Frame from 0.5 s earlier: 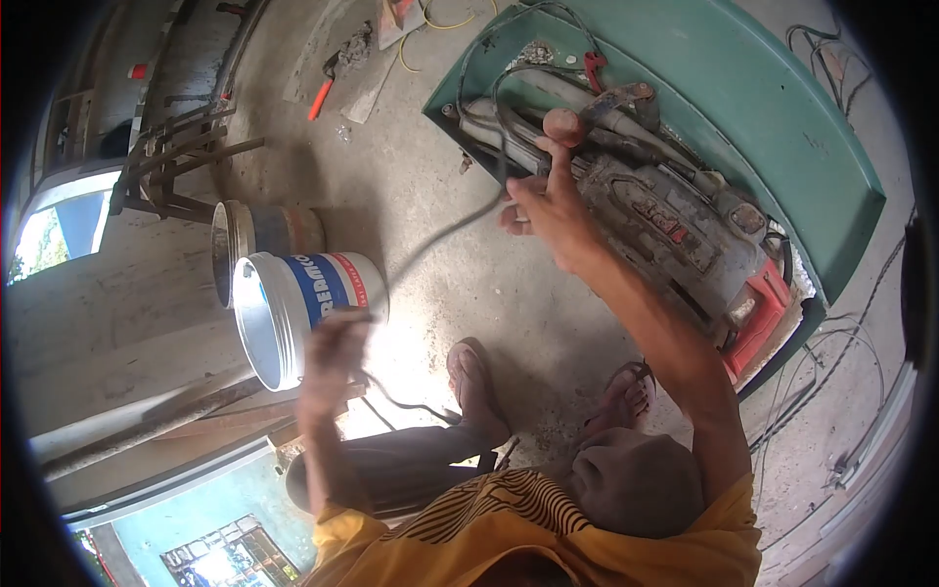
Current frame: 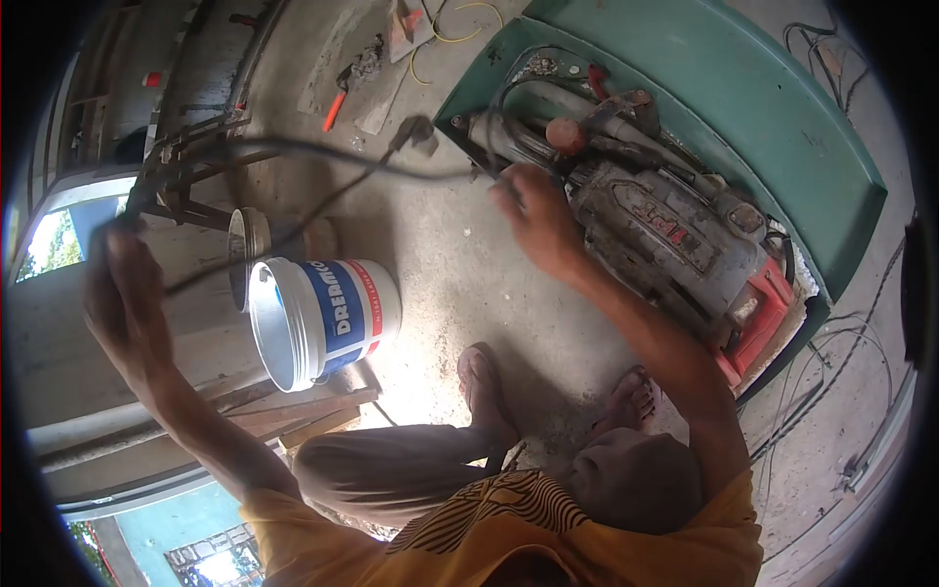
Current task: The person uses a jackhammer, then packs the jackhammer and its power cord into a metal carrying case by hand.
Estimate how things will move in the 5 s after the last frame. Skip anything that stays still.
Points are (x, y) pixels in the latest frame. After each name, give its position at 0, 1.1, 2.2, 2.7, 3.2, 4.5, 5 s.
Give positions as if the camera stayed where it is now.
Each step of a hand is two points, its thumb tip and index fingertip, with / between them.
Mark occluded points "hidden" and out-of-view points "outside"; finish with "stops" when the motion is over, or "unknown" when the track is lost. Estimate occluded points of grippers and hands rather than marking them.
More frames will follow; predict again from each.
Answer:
black power cord with plug: (440, 178) outside (469, 87) (498, 143) (504, 87) (514, 89) (502, 81)
left hand: (118, 232)/(142, 226) (378, 40)/(395, 26) (481, 36)/(472, 11) (533, 79)/(530, 72) (531, 98)/(527, 90) (455, 65)/(460, 71) (484, 84)/(493, 87)
right hand: (497, 204)/(497, 192) (547, 55)/(559, 28) (538, 199)/(563, 177) (637, 81)/(673, 72) (481, 12)/(477, 2) (544, 111)/(558, 83) (585, 89)/(601, 73)

